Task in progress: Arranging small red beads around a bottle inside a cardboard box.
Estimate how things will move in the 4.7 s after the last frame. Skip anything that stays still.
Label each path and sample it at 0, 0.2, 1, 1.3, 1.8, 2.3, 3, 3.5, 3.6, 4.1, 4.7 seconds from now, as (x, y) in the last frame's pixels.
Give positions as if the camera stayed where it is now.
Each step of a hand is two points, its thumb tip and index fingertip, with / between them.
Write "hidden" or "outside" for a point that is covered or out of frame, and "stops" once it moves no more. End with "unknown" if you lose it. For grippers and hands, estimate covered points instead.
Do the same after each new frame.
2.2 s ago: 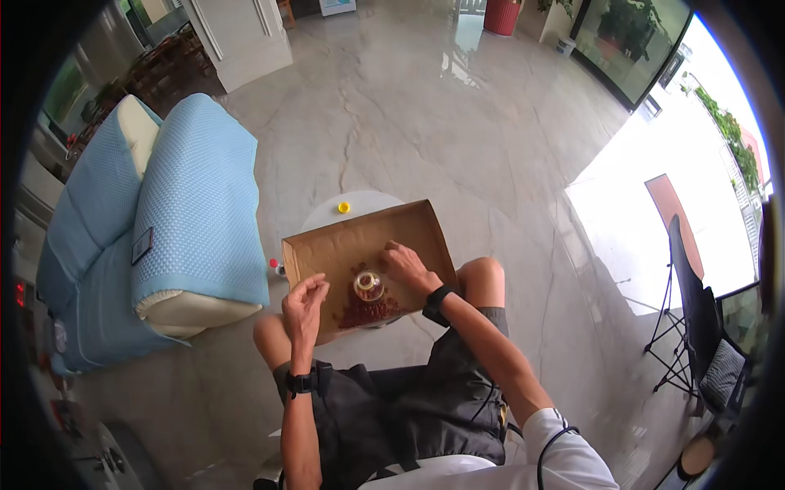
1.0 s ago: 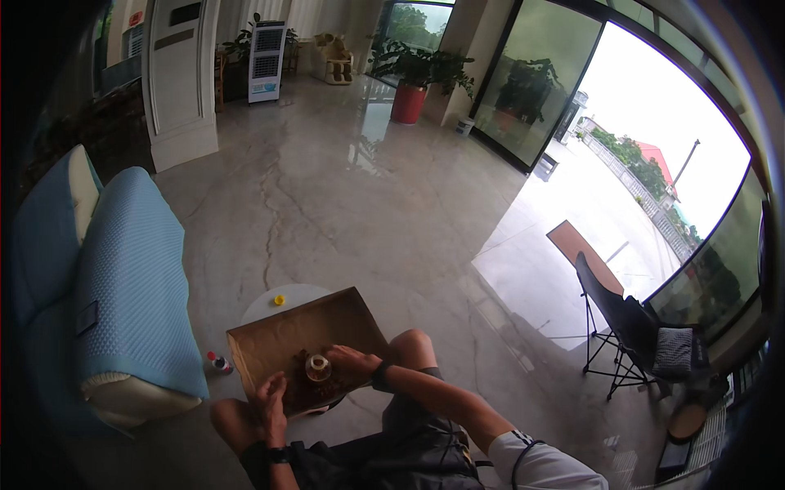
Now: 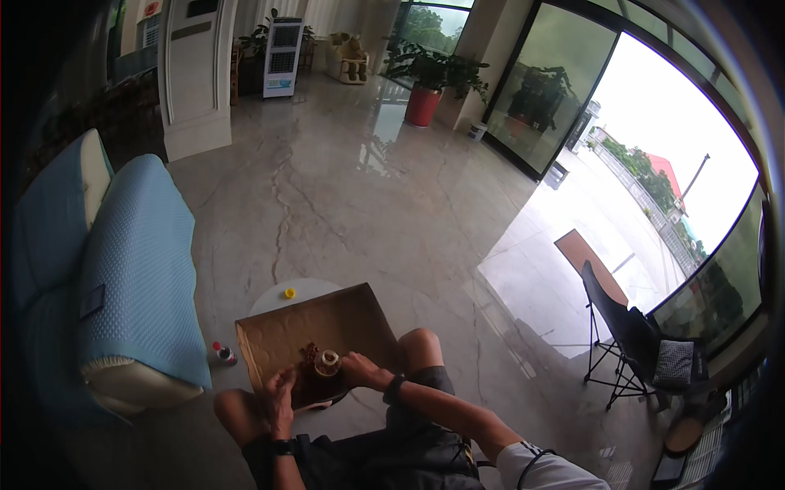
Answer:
pinch of small red beads: hidden hidden hidden (355, 350) (336, 350) (336, 350) hidden hidden hidden hidden hidden
right hand: (341, 376)/(343, 371) (343, 378)/(347, 371) (345, 380)/(347, 373) (351, 361)/(351, 348) (343, 358)/(337, 348) (344, 359)/(331, 344) (356, 345)/(346, 335) (346, 376)/(344, 369) (341, 377)/(337, 370) (345, 374)/(345, 369) (352, 340)/(349, 327)

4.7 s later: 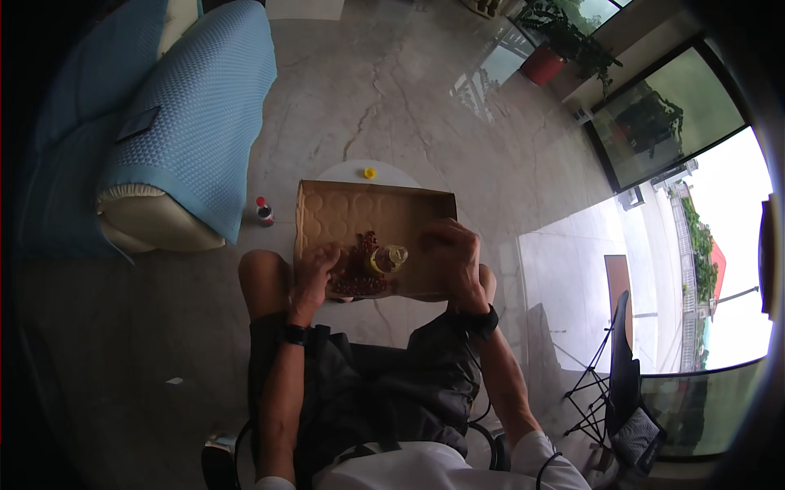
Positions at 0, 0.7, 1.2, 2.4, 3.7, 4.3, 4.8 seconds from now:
pinch of small red beads: (423, 245) (404, 251) (404, 252) hidden hidden hidden hidden
pinch of small red beads: hidden hidden hidden hidden (354, 247) (383, 243) (393, 244)
left hand: (337, 250)/(341, 247) (337, 250)/(340, 246) (337, 250)/(341, 244) (348, 272)/(342, 255) (356, 248)/(357, 242) (382, 246)/(382, 239) (387, 242)/(394, 237)
right hand: (425, 246)/(427, 233) (409, 248)/(408, 236) (408, 252)/(408, 240) (416, 260)/(419, 247) (414, 270)/(412, 264) stops

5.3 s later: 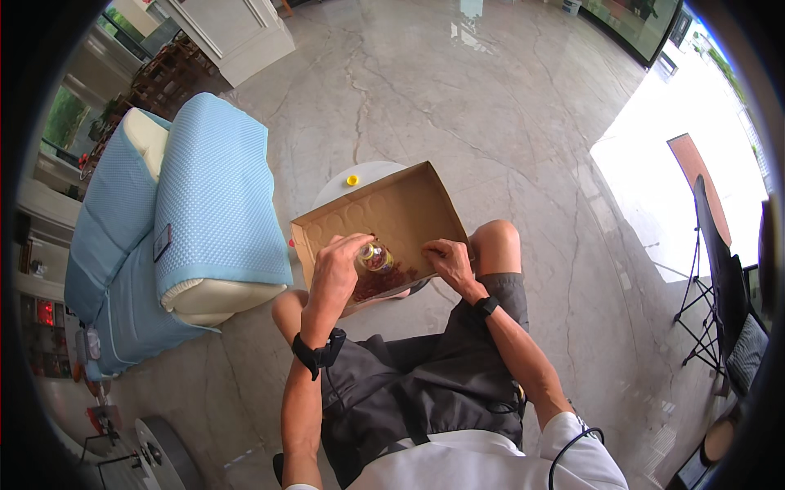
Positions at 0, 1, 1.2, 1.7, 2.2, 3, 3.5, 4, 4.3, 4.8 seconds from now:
pinch of small red beads: hidden hidden hidden hidden hidden hidden hidden hidden (350, 266) (366, 245)
left hand: (357, 247)/(368, 235) (348, 252)/(367, 220) (349, 249)/(367, 223) (357, 243)/(371, 224) (367, 246)/(374, 226) (376, 288)/(357, 279) (380, 286)/(368, 268) (355, 279)/(354, 274) (348, 260)/(352, 267) (363, 245)/(363, 243)

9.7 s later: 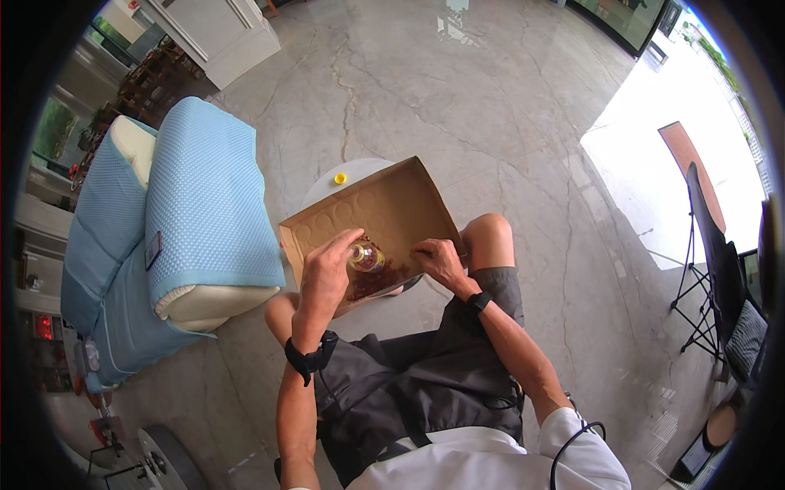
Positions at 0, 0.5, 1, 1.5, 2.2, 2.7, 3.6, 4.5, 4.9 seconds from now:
pinch of small red beads: hidden hidden hidden hidden hidden (376, 235) (364, 248) (349, 256) (359, 253)
left hand: (350, 250)/(359, 231) (357, 251)/(361, 227) (327, 260)/(328, 252) (363, 269)/(364, 261) stops
right hand: (415, 253)/(414, 248) (417, 255)/(416, 249) (400, 259)/(406, 253) (400, 263)/(404, 259) (398, 260)/(399, 249) (382, 239)/(375, 233) (371, 244)/(359, 237) (357, 254)/(340, 246) (365, 249)/(354, 239)

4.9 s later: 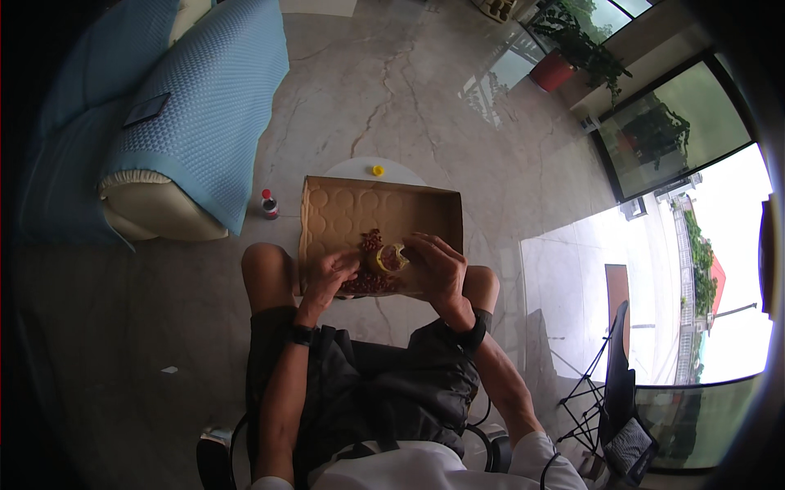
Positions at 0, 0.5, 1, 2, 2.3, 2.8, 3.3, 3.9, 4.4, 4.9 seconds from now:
pinch of small red beads: hidden hidden hidden hidden hidden (425, 256) (417, 251) (409, 250) hidden hidden
right hand: (409, 251)/(410, 238) (411, 254)/(413, 240) (414, 255)/(413, 242) (395, 278)/(393, 272) (399, 279)/(402, 273) (431, 258)/(428, 250) (420, 262)/(420, 245) (413, 257)/(412, 240) (422, 273)/(422, 263) (401, 275)/(401, 277)

